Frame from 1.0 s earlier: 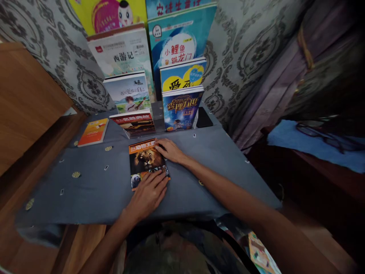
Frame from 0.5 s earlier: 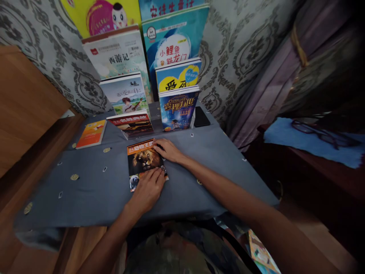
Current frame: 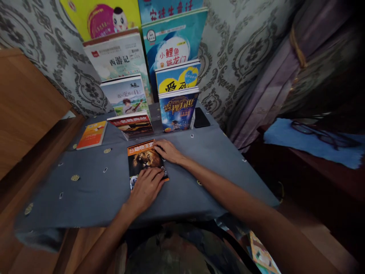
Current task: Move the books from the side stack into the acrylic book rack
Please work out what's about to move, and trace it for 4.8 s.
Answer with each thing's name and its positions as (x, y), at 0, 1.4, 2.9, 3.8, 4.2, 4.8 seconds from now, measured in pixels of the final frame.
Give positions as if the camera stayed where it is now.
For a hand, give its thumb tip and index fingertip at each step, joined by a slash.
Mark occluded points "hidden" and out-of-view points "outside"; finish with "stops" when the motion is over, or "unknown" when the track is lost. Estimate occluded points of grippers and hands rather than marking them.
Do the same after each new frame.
lion-cover animal book: (147, 164) (148, 165) (143, 160) (138, 156) (145, 159) (142, 158)
left hand: (163, 180)/(166, 173) (135, 154)/(136, 148) unknown
right hand: (154, 147)/(151, 146) (151, 157)/(151, 147) (154, 154)/(157, 154) (157, 152)/(152, 150) (157, 160)/(151, 153) (156, 159)/(150, 152)

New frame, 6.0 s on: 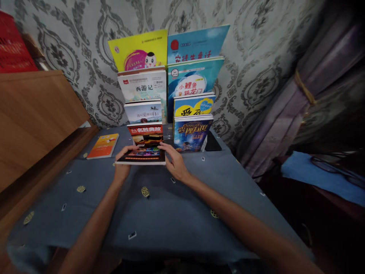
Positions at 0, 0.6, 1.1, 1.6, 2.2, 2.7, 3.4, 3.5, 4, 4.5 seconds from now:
lion-cover animal book: (144, 155) (149, 137) (147, 140) (148, 138) stops
left hand: (135, 152)/(138, 150) (135, 136)/(135, 135) (134, 139)/(134, 136) (134, 141)/(134, 138) (132, 138)/(134, 139) (134, 136)/(134, 137) (132, 134)/(134, 134) (132, 135)/(134, 134) (133, 134)/(134, 120) (134, 134)/(135, 120)
right hand: (163, 155)/(156, 147) (162, 137)/(160, 137) (163, 140)/(159, 141) (163, 142)/(160, 134) (163, 143)/(160, 135) (163, 143)/(160, 135) (162, 144)/(159, 135) (162, 144)/(159, 135) (162, 144)/(159, 133) (160, 141)/(158, 126)

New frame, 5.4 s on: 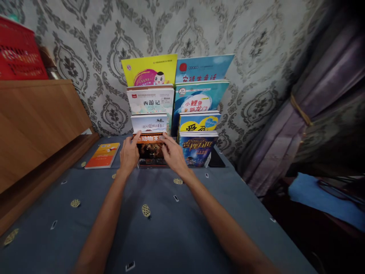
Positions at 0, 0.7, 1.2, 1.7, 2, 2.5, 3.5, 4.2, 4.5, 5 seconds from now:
left hand: (135, 144)/(140, 132) (133, 141)/(139, 131) (135, 141)/(140, 131) (135, 141)/(139, 131) (135, 141)/(139, 130) (135, 141)/(136, 128) (137, 141)/(138, 131) (139, 142)/(141, 136) (140, 143)/(142, 137) (143, 144)/(143, 138)

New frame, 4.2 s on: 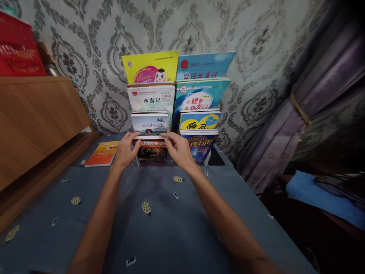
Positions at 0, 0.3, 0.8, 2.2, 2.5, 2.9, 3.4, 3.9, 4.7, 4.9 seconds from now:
orange and yellow book: (103, 154) (103, 154) (103, 154) (103, 153) (103, 153) (103, 154) (108, 166) (108, 168) (112, 187) (113, 191)
left hand: (139, 140)/(141, 134) (141, 141)/(142, 135) (143, 142)/(144, 136) (114, 161)/(111, 157) (116, 160)/(114, 156) (112, 161)/(113, 157) (110, 156)/(107, 152) (108, 161)/(106, 157) (113, 179)/(111, 171) (115, 183)/(112, 174)
right hand: (166, 139)/(158, 136) (166, 139)/(158, 136) (167, 139)/(158, 136) (130, 200)/(126, 201) (130, 199)/(127, 201) (130, 199)/(126, 200) (131, 201)/(126, 202) (145, 211)/(138, 213) (145, 207)/(139, 209) (146, 205)/(140, 207)

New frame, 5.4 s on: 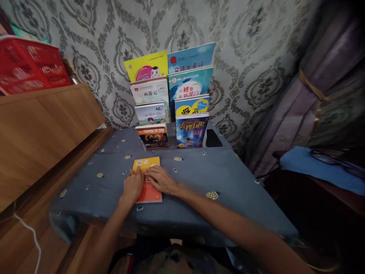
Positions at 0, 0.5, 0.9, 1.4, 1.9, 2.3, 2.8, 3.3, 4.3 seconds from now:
orange and yellow book: (146, 178) (151, 181) (150, 182) (151, 181) (150, 182) (157, 172) (161, 168) stops
left hand: (141, 174)/(138, 168) (144, 174)/(145, 168) (146, 170)/(146, 163) (154, 176)/(156, 167) (163, 209)/(165, 184) (169, 196)/(171, 174) (169, 178)/(174, 167) (168, 160)/(172, 154) (166, 182)/(176, 178)
right hand: (148, 178)/(143, 177) (148, 181)/(144, 170) (156, 171)/(154, 162) (160, 169)/(154, 162) (159, 168)/(154, 162) (166, 161)/(161, 156) (170, 154)/(166, 151) (174, 147)/(170, 147) (170, 152)/(168, 151)

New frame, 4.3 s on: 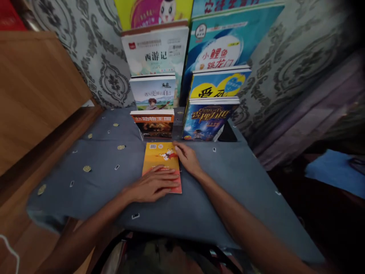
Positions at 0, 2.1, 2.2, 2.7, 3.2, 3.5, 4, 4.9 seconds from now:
orange and yellow book: (161, 166) (161, 166) (160, 166) (144, 168) stops
left hand: (168, 187)/(180, 182) (170, 162)/(169, 151) (180, 165)/(172, 151) (150, 179)/(163, 166) (166, 166)/(162, 160) (168, 165)/(163, 160) (166, 163)/(162, 163) (162, 171)/(163, 161)
right hand: (174, 147)/(170, 144) (172, 151)/(165, 148) (179, 145)/(172, 140) (177, 150)/(170, 145) (177, 151)/(171, 145) (177, 150)/(172, 144) (181, 147)/(175, 142) (170, 163)/(169, 166)

